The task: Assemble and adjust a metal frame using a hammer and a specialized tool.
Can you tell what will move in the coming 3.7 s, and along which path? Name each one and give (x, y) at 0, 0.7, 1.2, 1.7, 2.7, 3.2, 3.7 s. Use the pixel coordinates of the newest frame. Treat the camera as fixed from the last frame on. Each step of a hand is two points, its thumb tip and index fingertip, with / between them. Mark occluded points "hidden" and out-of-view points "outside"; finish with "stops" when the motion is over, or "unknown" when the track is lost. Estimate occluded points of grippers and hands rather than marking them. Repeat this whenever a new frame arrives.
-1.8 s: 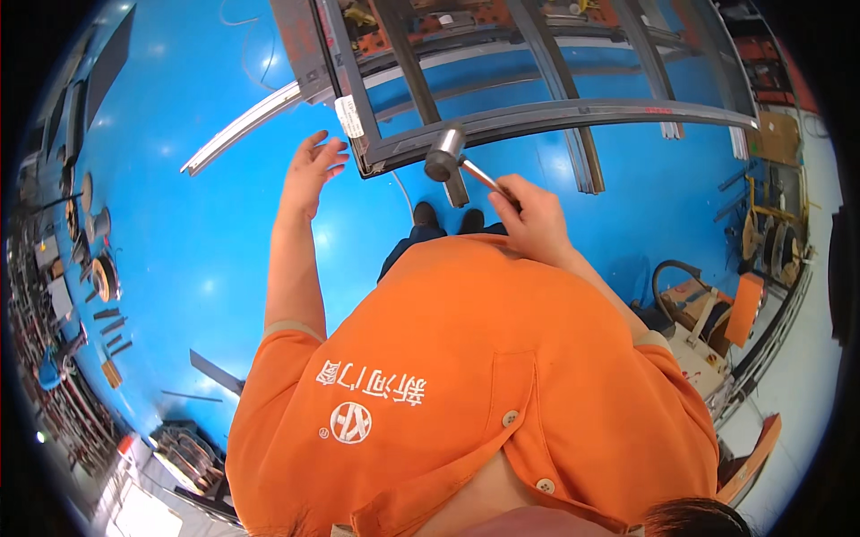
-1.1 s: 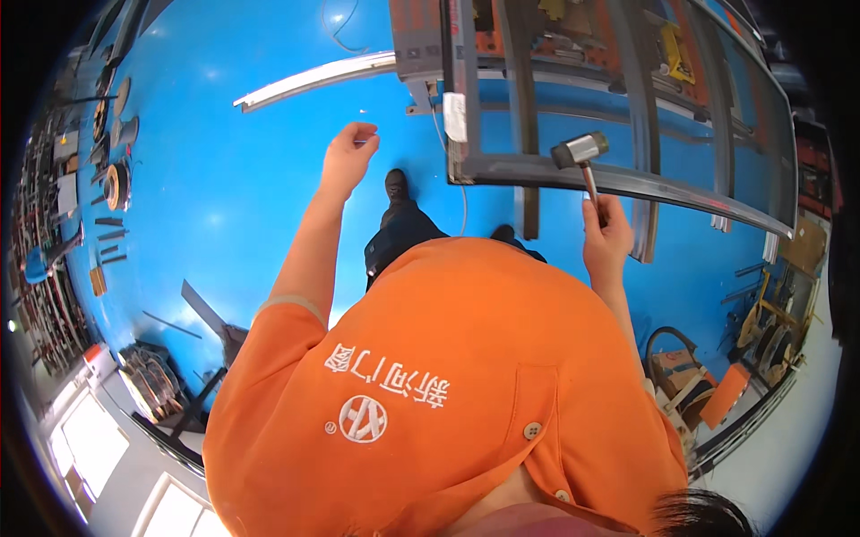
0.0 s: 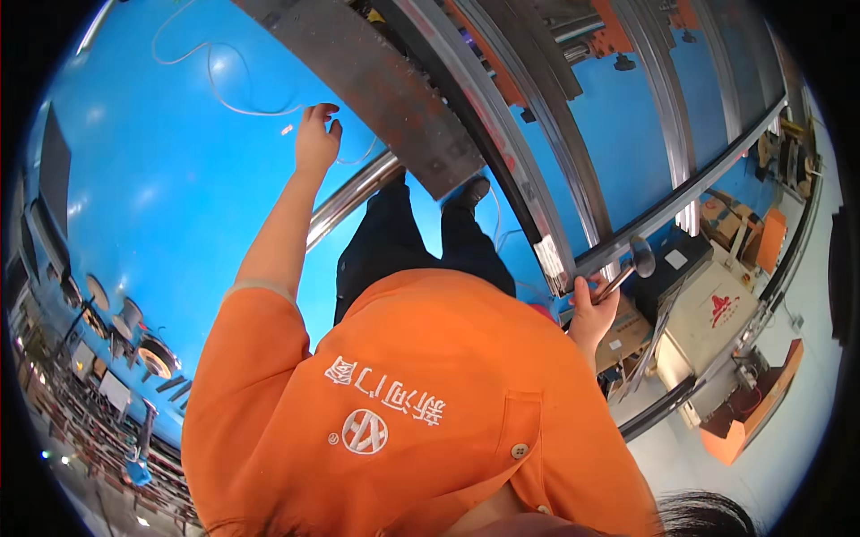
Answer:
soft-faced mallet with chrome shaft: (622, 275) (597, 322) (599, 330) (600, 337) (595, 313) stops
left hand: (336, 121)/(337, 107) (399, 110)/(411, 104) (432, 112)/(434, 101) (304, 128)/(293, 118) (384, 79)/(380, 72) (327, 99)/(348, 95) (348, 60)/(360, 50)
right hand: (582, 277)/(594, 288) (562, 318)/(569, 331) (560, 329)/(571, 339) (562, 333)/(573, 343) (557, 311)/(568, 324) stops

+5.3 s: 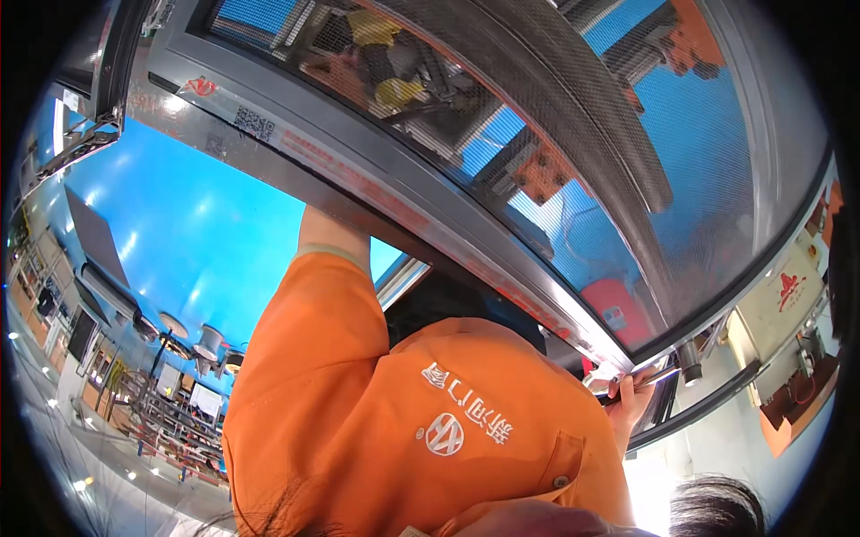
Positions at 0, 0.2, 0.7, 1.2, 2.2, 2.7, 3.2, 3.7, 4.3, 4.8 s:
soft-faced mallet with chrome shaft: (662, 376) (662, 373) (653, 357) (559, 317) hidden hidden hidden hidden hidden hidden
cross-peen hammer with wooden handle: hidden hidden (281, 176) (340, 314) (335, 303) (344, 360) (675, 369) (647, 377) (645, 368) (646, 369)
left hand: (339, 51)/(323, 44) (305, 92)/(313, 74) (283, 130)/(307, 102) (315, 295)/(316, 292) (335, 293)/(336, 278) (351, 370)/(350, 342) (607, 340)/(633, 345) (609, 335)/(636, 337) (620, 335)/(638, 322) (622, 333)/(640, 318)
right hand: (624, 375)/(637, 382) (624, 371)/(637, 378) (616, 364)/(625, 368) (562, 345)/(562, 335) (367, 105)/(372, 84) (402, 374)/(394, 347) (650, 381)/(650, 373) (630, 393)/(639, 376) stops

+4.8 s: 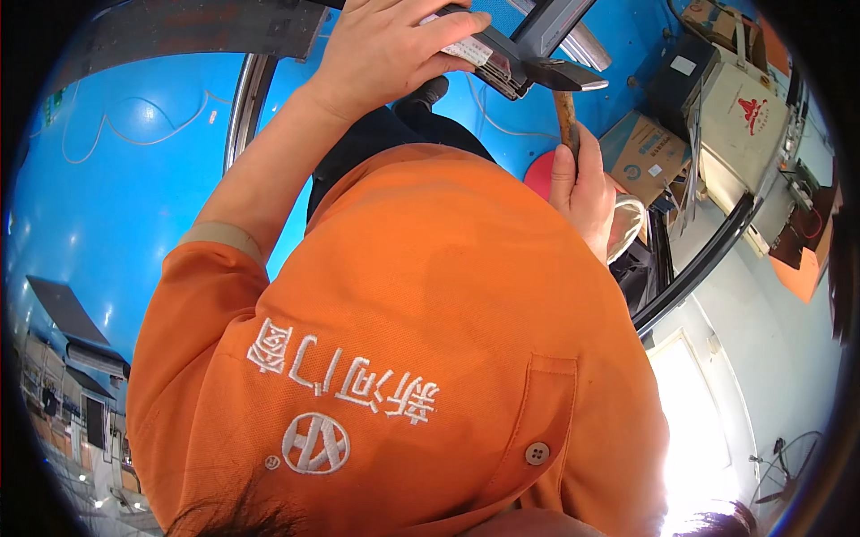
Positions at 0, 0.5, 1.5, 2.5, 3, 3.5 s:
cross-peen hammer with wooden handle: (567, 114) (581, 112) (564, 106) (574, 111) (588, 130) (583, 142)
right hand: (556, 151)/(571, 126) (563, 150)/(577, 124) (560, 151)/(569, 127) (562, 150)/(572, 126) (572, 163)/(575, 150) (569, 175)/(579, 163)

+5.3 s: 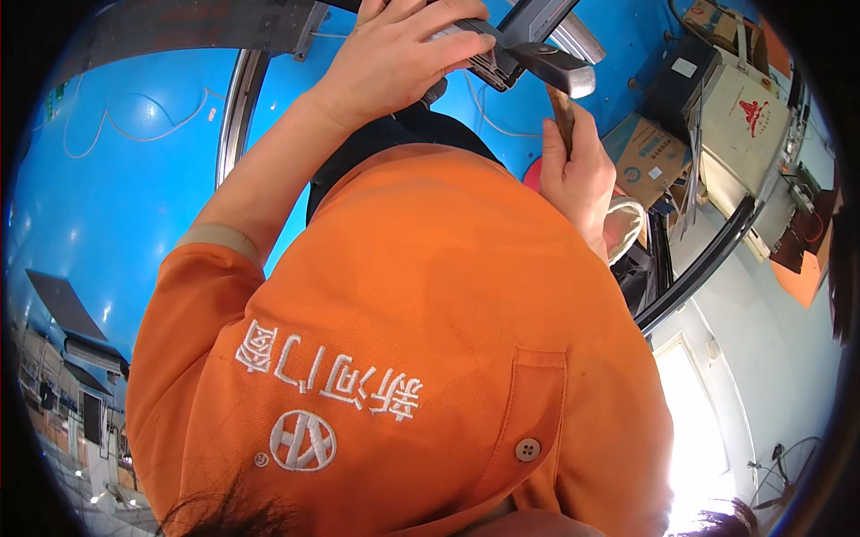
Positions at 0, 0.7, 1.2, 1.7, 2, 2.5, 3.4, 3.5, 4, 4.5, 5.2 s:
cross-peen hammer with wooden handle: (562, 107) (577, 113) (572, 109) (582, 126) (576, 126) (582, 116) (575, 32) (571, 21) (554, 13) (563, 33) (540, 125)
left hand: (479, 45)/(496, 37) (474, 58)/(494, 46) (475, 61)/(494, 42) (465, 65)/(510, 48) (458, 67)/(500, 49) (450, 78)/(492, 46) (410, 67)/(462, 36) (415, 66)/(462, 33) (432, 70)/(466, 41) (420, 54)/(459, 41) (435, 38)/(459, 9)
right hand: (544, 128)/(559, 106) (555, 129)/(569, 111) (555, 131)/(567, 115) (562, 150)/(567, 138) (554, 150)/(565, 135) (562, 140)/(571, 128) (563, 62)/(567, 47) (561, 55)/(564, 38) (548, 49)/(549, 31) (549, 67)/(555, 41) (522, 143)/(529, 144)

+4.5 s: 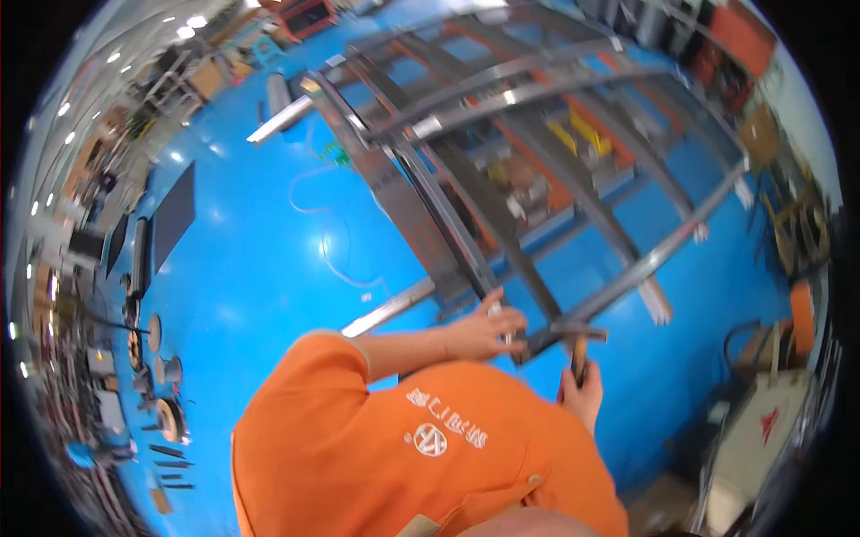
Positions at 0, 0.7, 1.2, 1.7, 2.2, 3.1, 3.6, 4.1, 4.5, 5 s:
cross-peen hammer with wooden handle: (579, 353) (539, 401) (524, 392) (519, 388) (518, 386) (520, 381) (524, 379) (519, 384) (545, 394) (560, 385)
left hand: (499, 343)/(520, 342) (509, 334)/(526, 322) stops
right hand: (563, 373)/(574, 359) (523, 406)/(528, 411) (508, 395)/(514, 402) (508, 394)/(514, 401) (507, 392)/(512, 399) (505, 387)/(509, 399) (508, 388)/(512, 397) (508, 388)/(513, 398) (537, 395)/(524, 401) (564, 385)/(551, 391)

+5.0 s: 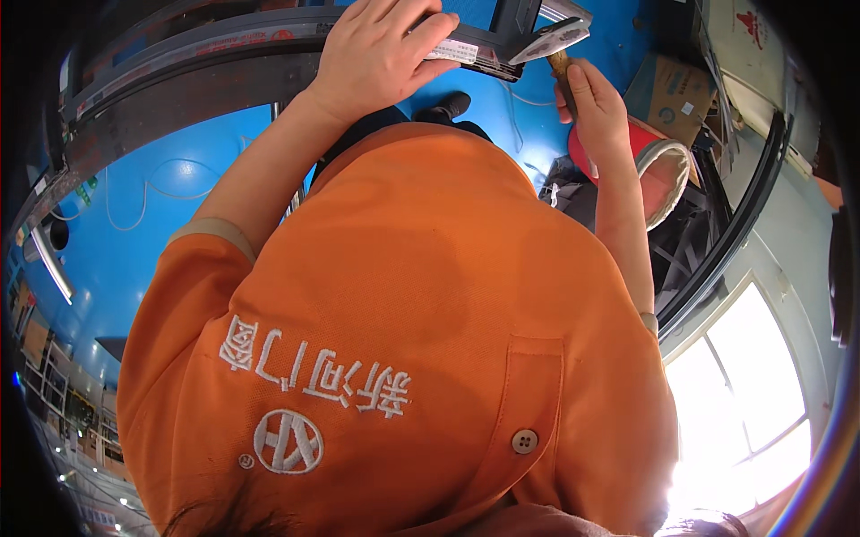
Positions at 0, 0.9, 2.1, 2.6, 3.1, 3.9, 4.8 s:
cross-peen hammer with wooden handle: (560, 66) (555, 38) (564, 96) (547, 72) (547, 71) (579, 105) (540, 138)
left hand: (460, 57)/(458, 19) (444, 55)/(446, 19) (445, 55)/(443, 20) (464, 53)/(449, 20) (460, 51)/(450, 19) (466, 75)/(494, 49) (473, 125)/(477, 96)
right hand: (569, 66)/(553, 77) (555, 42)/(555, 44) (556, 111)/(545, 116) (544, 88)/(547, 94) (550, 88)/(556, 96) (575, 120)/(564, 122) (545, 156)/(540, 146)

